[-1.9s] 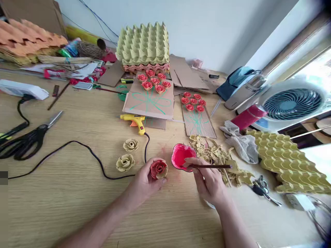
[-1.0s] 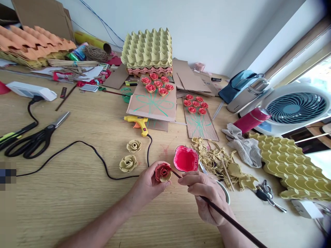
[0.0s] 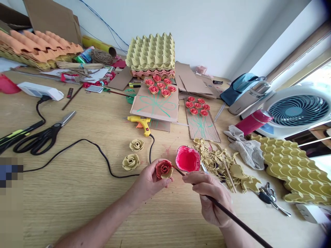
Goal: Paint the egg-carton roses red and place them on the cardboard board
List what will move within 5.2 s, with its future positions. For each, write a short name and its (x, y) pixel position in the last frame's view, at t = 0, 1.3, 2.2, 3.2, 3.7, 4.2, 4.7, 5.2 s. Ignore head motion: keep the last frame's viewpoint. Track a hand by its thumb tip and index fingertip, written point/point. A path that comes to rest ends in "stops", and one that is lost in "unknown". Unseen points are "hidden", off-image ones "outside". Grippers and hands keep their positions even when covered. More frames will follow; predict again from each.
long dark paintbrush: (218, 205) (231, 203) (220, 165) (222, 205) (216, 208) (213, 207) (210, 208) (224, 178)
right hand: (203, 195)/(189, 194) (206, 187)/(195, 185) (205, 170)/(196, 171) (201, 193)/(189, 189) (201, 195)/(186, 192) (198, 195)/(185, 192) (196, 197)/(182, 195) (204, 175)/(194, 173)

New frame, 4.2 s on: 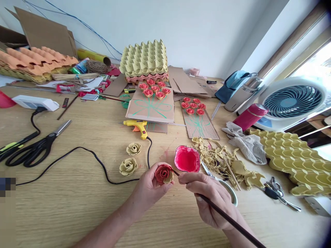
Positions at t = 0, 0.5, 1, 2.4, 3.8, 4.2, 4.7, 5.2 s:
long dark paintbrush: (215, 206) (211, 208) (224, 174) (225, 206) (226, 206) (207, 210) (214, 207) (211, 209)
left hand: (175, 185)/(171, 171) (175, 184)/(170, 170) (175, 182)/(166, 168) (168, 186)/(170, 169) (170, 185)/(169, 170) stops
right hand: (199, 195)/(184, 192) (196, 197)/(182, 195) (204, 173)/(193, 171) (203, 196)/(187, 193) (201, 196)/(186, 193) (200, 204)/(184, 200) (204, 199)/(188, 196) (198, 199)/(183, 199)

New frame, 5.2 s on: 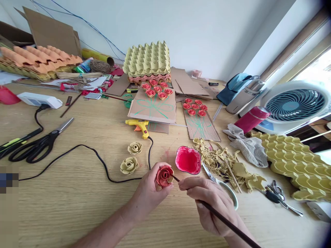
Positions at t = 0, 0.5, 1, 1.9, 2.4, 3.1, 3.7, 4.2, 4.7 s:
long dark paintbrush: (212, 209) (217, 209) (233, 205) (244, 204) (220, 168) (247, 177) (239, 206) (220, 205) (219, 206)
left hand: (171, 185)/(170, 170) (171, 185)/(170, 171) (172, 186)/(171, 172) (174, 184)/(169, 168) (176, 182)/(169, 165) (179, 185)/(169, 169) (174, 185)/(170, 169) stops
right hand: (199, 199)/(184, 198) (201, 197)/(186, 197) (207, 191)/(194, 187) (205, 192)/(192, 188) (203, 171)/(193, 170) (215, 175)/(206, 173) (203, 191)/(190, 189) (204, 197)/(190, 193) (202, 195)/(188, 193)

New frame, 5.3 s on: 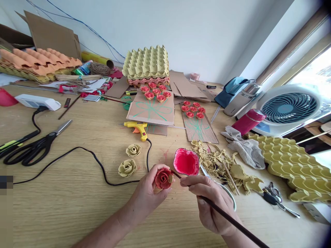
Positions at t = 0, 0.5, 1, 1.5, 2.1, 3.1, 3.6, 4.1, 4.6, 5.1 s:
long dark paintbrush: (216, 208) (222, 205) (211, 171) (246, 200) (203, 213) (203, 212) (199, 213) (216, 210) (213, 173) (213, 169)
right hand: (200, 199)/(187, 197) (200, 192)/(190, 189) (198, 173)/(186, 172) (210, 188)/(198, 186) (194, 204)/(178, 198) (191, 203)/(177, 199) (192, 202)/(176, 201) (199, 195)/(187, 194) (198, 173)/(190, 176) (201, 173)/(190, 175)

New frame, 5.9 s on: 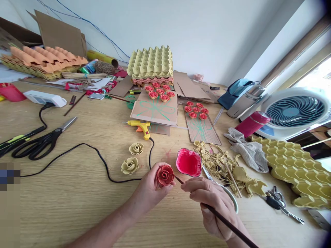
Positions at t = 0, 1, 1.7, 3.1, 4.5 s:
red-painted egg-carton rose: (165, 175) (165, 175) (165, 176) (162, 171) (128, 143)
long dark paintbrush: (213, 210) (223, 212) (232, 211) (249, 190) (262, 156)
left hand: (173, 186)/(170, 170) (175, 187)/(170, 171) (172, 185)/(170, 171) (167, 181)/(166, 164) (137, 149)/(131, 136)
right hand: (206, 206)/(188, 202) (199, 201)/(186, 194) (202, 198)/(189, 193) (218, 181)/(206, 179) (248, 155)/(243, 155)

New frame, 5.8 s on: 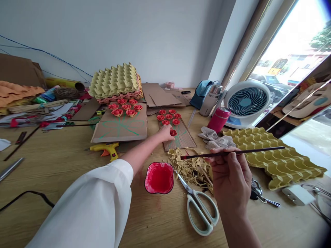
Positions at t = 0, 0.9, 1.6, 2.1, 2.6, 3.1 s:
red-painted egg-carton rose: (173, 132) (164, 145) stops
long dark paintbrush: (233, 153) (216, 158) (216, 159) (215, 159) (215, 159) (212, 160)
unpainted yellow egg-carton rose: (90, 205) (90, 205) (93, 202) (81, 196) (81, 196) hidden
left hand: (177, 134)/(175, 129) (87, 192)/(91, 184) (100, 206)/(97, 183) (86, 199)/(85, 178) (88, 198)/(89, 177) (106, 181)/(110, 168)
right hand: (229, 152)/(224, 154) (212, 156)/(210, 158) (204, 162)/(202, 161) (203, 162)/(201, 161) (203, 162)/(202, 161) (198, 164)/(199, 161)

